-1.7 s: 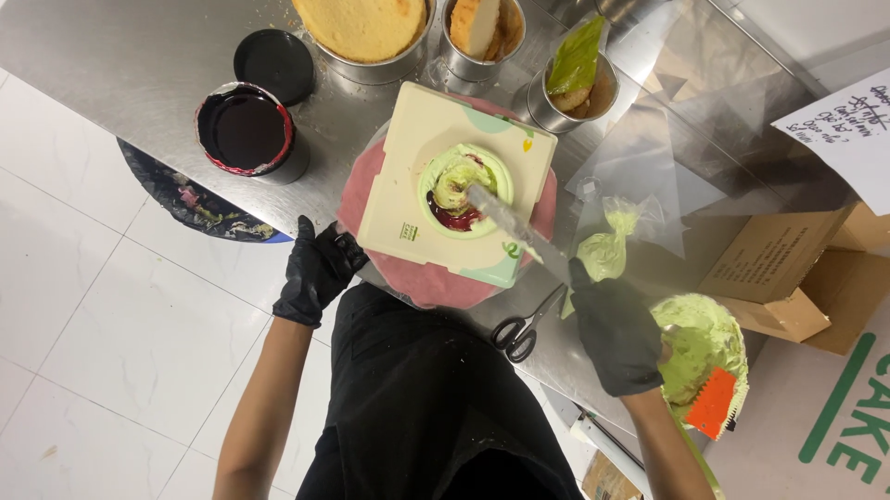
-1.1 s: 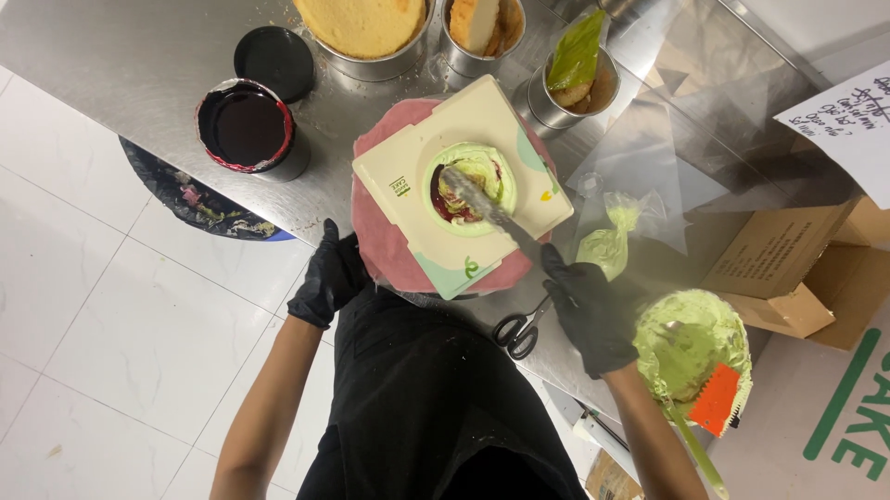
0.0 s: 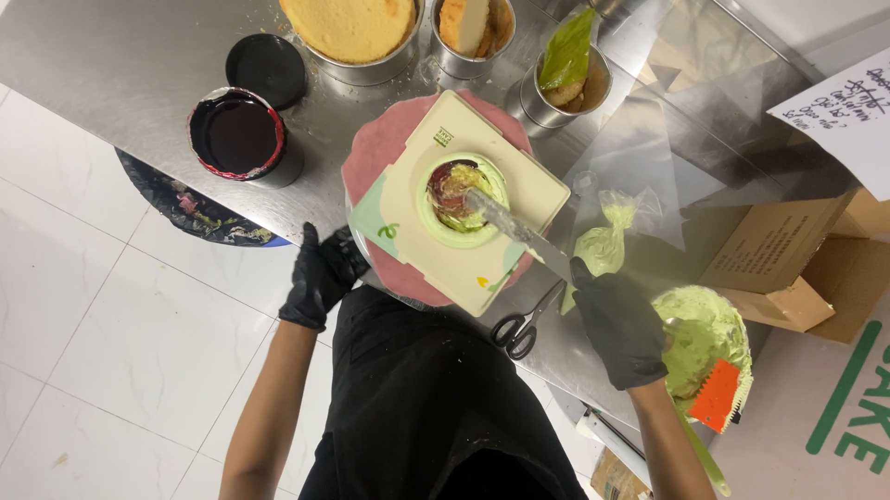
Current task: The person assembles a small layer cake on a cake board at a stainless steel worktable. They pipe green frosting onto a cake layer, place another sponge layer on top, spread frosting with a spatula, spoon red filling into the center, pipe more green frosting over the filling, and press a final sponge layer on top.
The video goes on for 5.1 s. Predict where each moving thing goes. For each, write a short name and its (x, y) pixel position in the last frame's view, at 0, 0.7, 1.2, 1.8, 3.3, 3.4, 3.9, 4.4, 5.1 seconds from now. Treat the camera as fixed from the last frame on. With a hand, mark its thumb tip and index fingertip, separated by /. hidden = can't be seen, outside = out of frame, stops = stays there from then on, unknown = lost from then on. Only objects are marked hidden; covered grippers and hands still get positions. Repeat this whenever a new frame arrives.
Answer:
metal icing spatula with wooden handle: (551, 256) (532, 236) (535, 248) (509, 271) (518, 250) (516, 242) (519, 241) (519, 258) (510, 247)
square cake board with small green-frosted cake: (459, 200) (451, 209) (442, 209) (446, 210) (463, 196) (465, 196) (455, 191) (441, 184) (442, 183)
left hand: (307, 223)/(361, 225) (302, 212)/(357, 216) (301, 213)/(355, 217) (346, 233)/(380, 232) (376, 254)/(400, 246) (372, 252)/(398, 247) (369, 257)/(387, 246) (364, 244)/(387, 234) (378, 267)/(383, 245)
right hand: (568, 283)/(565, 271) (556, 278)/(559, 276) (558, 286)/(551, 268) (540, 311)/(540, 278) (554, 300)/(549, 272) (547, 297)/(546, 278) (544, 295)/(541, 271) (542, 306)/(542, 270) (536, 308)/(539, 277)

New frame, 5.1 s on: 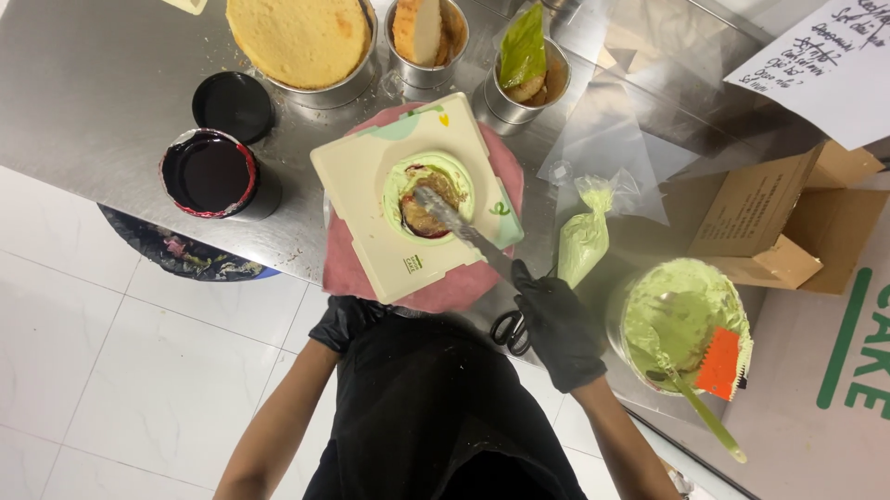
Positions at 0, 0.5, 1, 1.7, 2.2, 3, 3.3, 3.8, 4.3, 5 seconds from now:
metal icing spatula with wooden handle: (491, 251) (496, 287) (476, 285) (627, 347) (665, 404) (649, 393) (608, 360) (564, 167) (528, 261) (554, 328)
square cake board with small green-frosted cake: (417, 197) (410, 204) (412, 199) (412, 209) (429, 221) stops
small round sponge layer: (417, 29) (417, 29) (417, 29) (417, 29) (417, 29) (422, 29) (419, 17) (518, 67) (466, 85) (517, 171)
left hand: (369, 288)/(371, 266) (381, 288)/(387, 268) (387, 298)/(397, 282) (463, 309)/(474, 300) (554, 297)/(555, 285) (435, 16)/outside (425, 44)/(395, 11) (476, 39)/(501, 41) (420, 82)/(441, 68) (474, 143)/(505, 134)
right hand: (525, 307)/(523, 276) (523, 316)/(500, 310) (505, 327)/(486, 315) (621, 388)/(594, 385) (645, 435)/(626, 410) (620, 423)/(619, 398) (582, 397)/(581, 376) (538, 264)/(562, 218) (531, 339)/(546, 297) (578, 377)/(554, 367)

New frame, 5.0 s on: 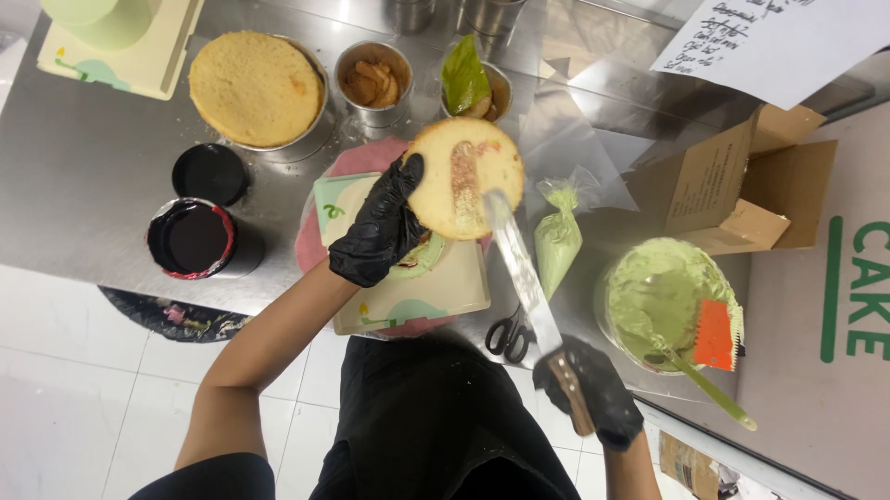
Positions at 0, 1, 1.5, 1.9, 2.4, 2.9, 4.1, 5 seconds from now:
metal icing spatula with wooden handle: (540, 317) (638, 306) stops
piping bag of green frosting: (558, 237) (560, 236) (653, 227) (518, 195) (470, 210) (483, 228) (520, 205) (519, 224)
small round sponge layer: (463, 178) (359, 93) (349, 88) stops
left hand: (417, 161)/(449, 147) (336, 76)/(328, 82) (289, 222)/(271, 196) (302, 307)/(343, 292) (302, 310)/(353, 292) (297, 306)/(350, 293) (298, 304)/(351, 292) (290, 302)/(345, 289)
right hand: (576, 360)/(553, 355) (539, 244)/(581, 231) (564, 205)/(563, 184) (554, 164)/(526, 156) (493, 176)/(457, 186) (506, 201)/(481, 197) (517, 206)/(500, 205) (571, 194)/(556, 188)

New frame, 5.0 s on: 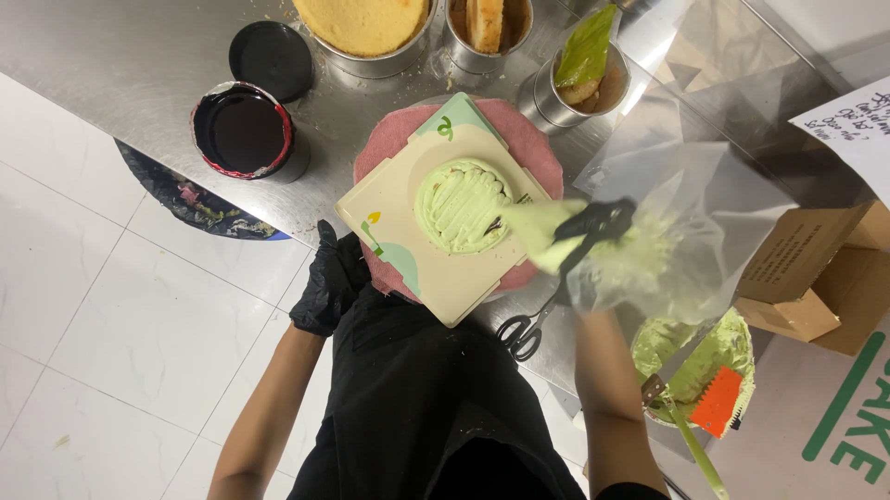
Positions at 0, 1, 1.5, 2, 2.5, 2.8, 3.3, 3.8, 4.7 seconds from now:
square cake board with small green-frosted cake: (455, 208) (454, 193) (460, 194) (467, 197) (473, 194) (488, 188) stops
turntable covered with pink cloth: (458, 201) (458, 196) (462, 203) (470, 206) (463, 207) (476, 203) stops
piping bag of green frosting: (573, 233) (631, 238) (587, 240) (626, 230) (617, 225) (592, 218) (624, 222) (696, 359) (684, 336)
small round sponge layer: (485, 21) (485, 21) (485, 21) (485, 21) (485, 21) (485, 21) (485, 21) (481, 1) (499, 153)
left hand: (322, 221)/(377, 226) (355, 247)/(387, 250) (326, 229)/(381, 243) (331, 236)/(386, 244) (312, 227)/(364, 238) (329, 202)/(336, 215) (466, 36)/(444, 25) outside (451, 176)/(488, 152)
right hand: (646, 229)/(633, 216) (667, 217)/(655, 204) (610, 168)/(605, 159) (631, 150)/(633, 142) (633, 172)/(643, 167) (624, 203)/(634, 197) (681, 213)/(660, 217) (707, 347)/(751, 369) (708, 343)/(747, 346)

